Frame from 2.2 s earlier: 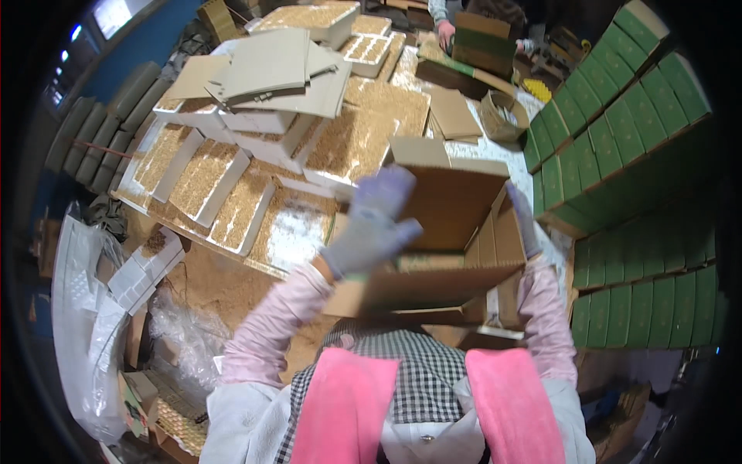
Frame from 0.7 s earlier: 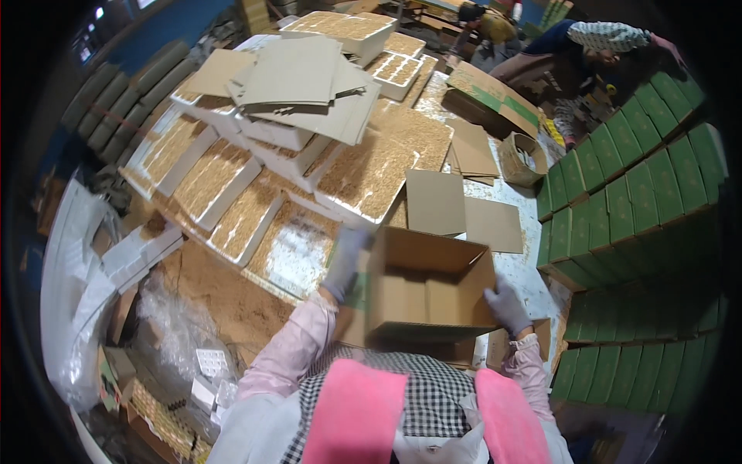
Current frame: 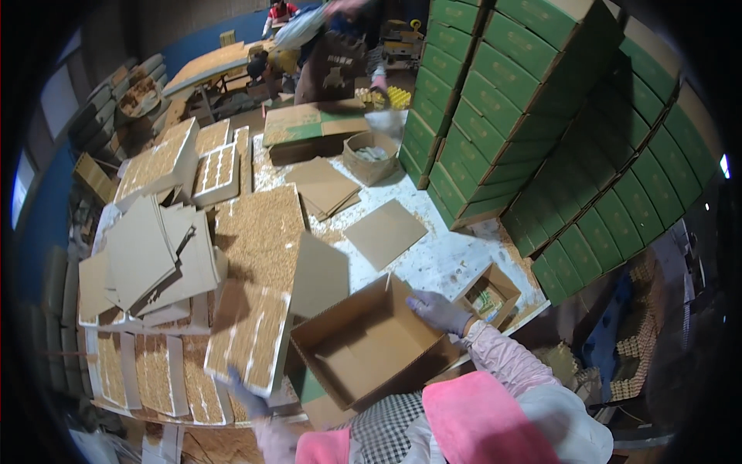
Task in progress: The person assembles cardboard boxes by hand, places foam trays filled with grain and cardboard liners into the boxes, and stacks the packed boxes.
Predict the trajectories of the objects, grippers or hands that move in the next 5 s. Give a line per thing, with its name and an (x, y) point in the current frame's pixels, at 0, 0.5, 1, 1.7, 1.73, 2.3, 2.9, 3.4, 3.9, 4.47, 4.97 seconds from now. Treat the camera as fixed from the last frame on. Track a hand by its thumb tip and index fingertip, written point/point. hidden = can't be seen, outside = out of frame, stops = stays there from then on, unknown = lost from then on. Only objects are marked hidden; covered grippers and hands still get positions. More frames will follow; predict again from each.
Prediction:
green and brown cardboard box: (369, 342) (388, 373) (342, 362) (331, 349) (331, 349) (331, 349) (331, 349) (341, 350) (396, 289) (477, 236) (479, 240)
green and brown cardboard box: (313, 392) (313, 392) (313, 392) (313, 392) (313, 392) (313, 392) (313, 392) (313, 392) (313, 392) (313, 392) (367, 356)
foam tray of grain: (248, 335) (339, 320) (340, 350) (341, 344) (341, 344) (341, 344) hidden hidden hidden hidden hidden
cardboard liner sheet: (319, 276) (319, 276) (319, 276) (279, 221) (275, 218) (281, 279) (339, 351) (347, 346) (423, 295) (490, 240) (490, 240)
small cardboard box of packets: (488, 297) (488, 297) (488, 297) (488, 297) (488, 297) (488, 297) (488, 297) (488, 297) (488, 297) (500, 299) (510, 305)
left hand: (229, 370)/(224, 363) (268, 364)/(281, 354) (295, 367)/(284, 360) (256, 263)/(253, 246) (249, 271)/(245, 253) (266, 360)/(260, 337) (326, 403)/(331, 392) (300, 364)/(292, 355) (329, 303)/(335, 303) (429, 248)/(418, 237) (343, 429)/(311, 407)
right hand: (410, 300)/(410, 292) (386, 314)/(370, 305) (375, 313)/(373, 309) (463, 314)/(468, 307) (463, 313)/(467, 306) (487, 299)/(489, 299) (373, 313)/(362, 301) (358, 349)/(354, 328) (466, 270)/(467, 260) (520, 304)/(527, 296) (440, 378)/(442, 332)

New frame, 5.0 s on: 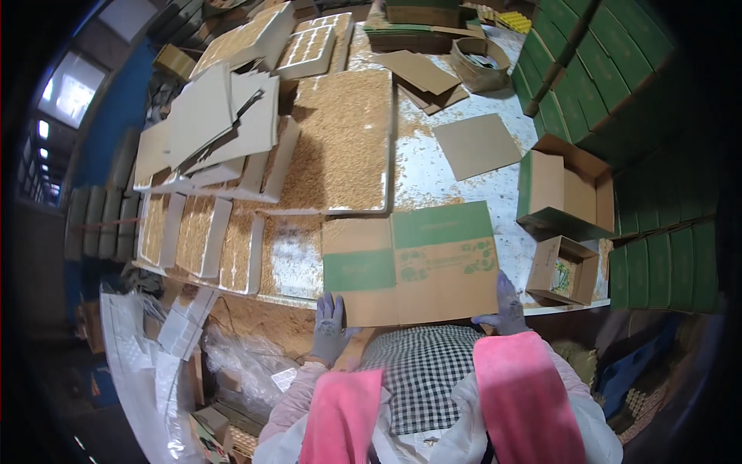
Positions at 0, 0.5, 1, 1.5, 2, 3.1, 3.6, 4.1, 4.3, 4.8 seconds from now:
green and brown cardboard box: (409, 264) (421, 238) (436, 267) (398, 246) (430, 257) (438, 250) (411, 278) (392, 243) (393, 237) (393, 247)
foam tray of grain: (345, 176) (345, 176) (345, 176) (345, 176) (345, 176) (362, 137) (404, 216) (397, 235) (392, 236) (379, 253)
left hand: (358, 333)/(337, 298) (379, 246)/(366, 201) (412, 266)/(413, 228) (356, 257)/(347, 221) (362, 235)/(366, 219) (317, 165)/(311, 155) (342, 214)/(358, 212) (358, 237)/(343, 218) (361, 240)/(331, 209) (227, 141)/(211, 124)
right hand: (474, 322)/(498, 273) (484, 162)/(492, 149) (513, 224)/(528, 196) (466, 265)/(464, 244) (419, 271)/(436, 251) (495, 242)/(495, 223) (456, 212)/(449, 202) (453, 213)/(449, 204) (455, 227)/(455, 219) (460, 235)/(459, 214)

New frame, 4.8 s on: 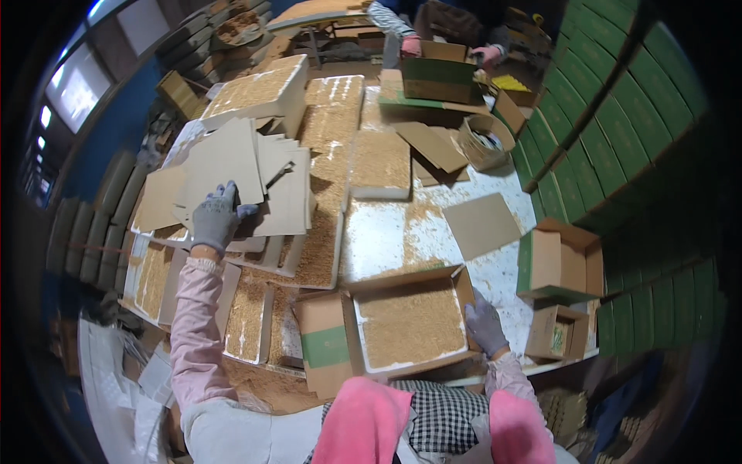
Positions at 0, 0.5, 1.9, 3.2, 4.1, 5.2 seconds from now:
green and brown cardboard box: (408, 325) (397, 325) (397, 325) (489, 285) (576, 257) (576, 257)
green and brown cardboard box: (325, 343) (325, 343) (325, 343) (325, 343) (325, 343) (378, 335)
cardboard liner sheet: (223, 168) (454, 284) (410, 328) (507, 291) (590, 259) (590, 259)
left hand: (242, 207)/(224, 183) (368, 325)/(380, 322) (364, 340)/(374, 321) (403, 253)/(409, 255) (531, 255)/(515, 246) outside
right hand: (469, 311)/(468, 292) (507, 312)/(508, 300) (422, 321)/(421, 295) (535, 277)/(540, 249) (557, 326)/(550, 307) (430, 365)/(426, 344)

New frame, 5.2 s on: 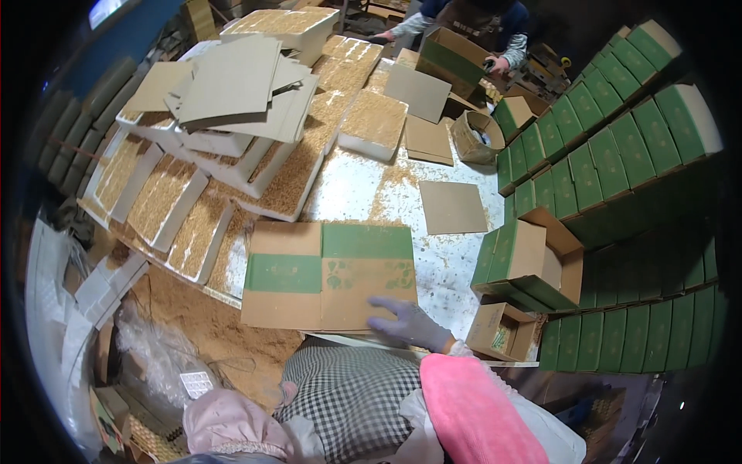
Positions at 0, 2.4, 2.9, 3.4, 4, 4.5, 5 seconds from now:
green and brown cardboard box: (329, 276) (336, 253) (339, 279) (336, 271) (320, 266) (308, 269) (308, 269)
foam tray of grain: (166, 201) (166, 201) (166, 201) (170, 215) (206, 239) (307, 267) (308, 264)
left hand: outside/(577, 401) (268, 267)/(263, 246) (153, 225)/(138, 239) (153, 241)/(146, 253) (142, 283)/(159, 271) (266, 254)/(253, 230) (235, 122)/(234, 76)
right hand: (375, 322)/(374, 302) (312, 278)/(311, 249) (408, 261)/(404, 260) (396, 251)/(393, 253) (371, 248)/(369, 236) (379, 256)/(380, 254) (377, 250)/(382, 248)

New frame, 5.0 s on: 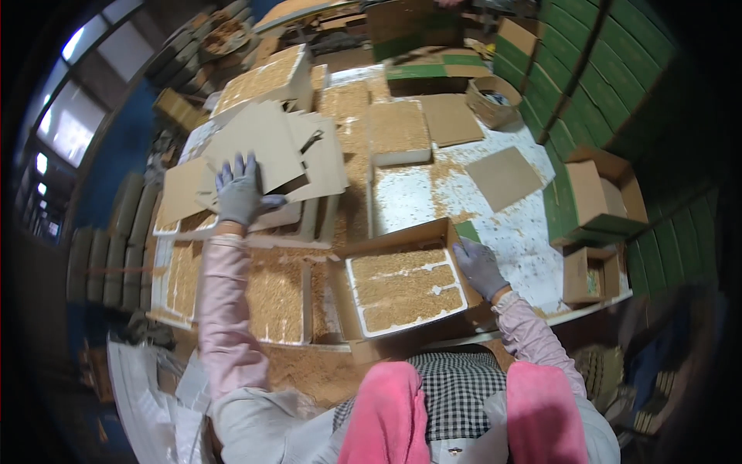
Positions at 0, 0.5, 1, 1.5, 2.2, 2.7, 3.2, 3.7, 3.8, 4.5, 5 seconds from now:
green and brown cardboard box: (403, 290) (390, 286) (390, 286) (390, 286) (403, 287) (395, 281) (603, 181) (623, 184) stops
green and brown cardboard box: (466, 234) (466, 234) (466, 234) (466, 234) (466, 234) (466, 234) (466, 234) (466, 234) (419, 285) (425, 281) (435, 248)
cardboard liner sheet: (255, 151) (379, 192) (370, 272) (400, 276) (408, 289) (413, 287) (617, 197) (631, 187) stops
left hand: (281, 189)/(259, 150) (318, 247)/(322, 235) (348, 313)/(348, 313) (356, 317)/(363, 311) (348, 308)/(342, 280) (361, 285)/(356, 275) (573, 185)/(563, 172) (461, 270)/(445, 235) (400, 336)/(367, 297) (356, 281)/(354, 282) (408, 269)/(409, 229)
right hand: (460, 250)/(463, 245) (540, 255)/(535, 251) (573, 284)/(578, 282) (448, 266)/(444, 259) (442, 272)/(440, 247) (429, 283)/(446, 254) (634, 232)/(626, 222) (529, 297)/(535, 273) (483, 318)/(489, 290) (485, 231)/(476, 208) (442, 247)/(462, 208)

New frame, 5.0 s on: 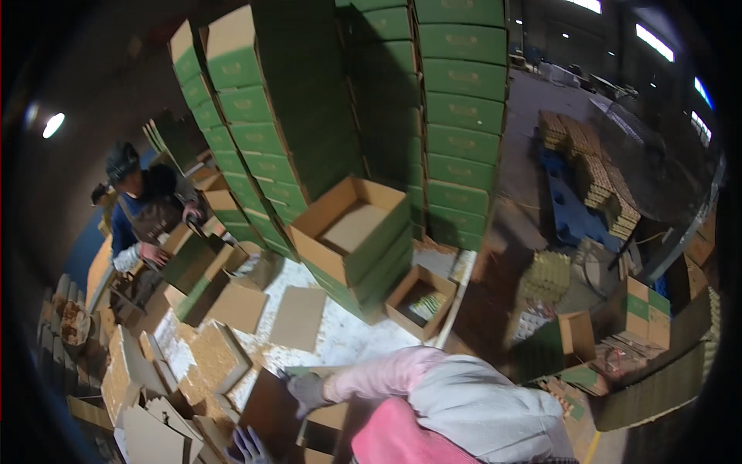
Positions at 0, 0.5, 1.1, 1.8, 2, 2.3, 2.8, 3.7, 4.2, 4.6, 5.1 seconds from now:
green and brown cardboard box: (296, 420) (314, 432) outside (305, 445) (303, 443) (299, 449) (332, 450) (311, 444) stops
foam tray of grain: outside outside outside outside outside outside (280, 438) (296, 446) hidden hidden hidden
cardboard liner sheet: (298, 318) (298, 318) (298, 318) (298, 318) (298, 318) (298, 318) (298, 318) (261, 405) (269, 439) (262, 440) (273, 436)
left hand: (287, 452)/(257, 433) outside/(291, 456) outside outside outside outside outside/(262, 456) (233, 424)/(221, 407) outside outside outside/(284, 451)
right hand: (296, 417)/(283, 379) (342, 387)/(331, 370) (297, 451)/(274, 440) (314, 383)/(316, 384) (311, 383)/(313, 383) (318, 389)/(309, 387) (305, 396)/(304, 397) (296, 383)/(282, 385) (417, 314)/(420, 314) (421, 307)/(424, 306) (323, 434)/(319, 429)

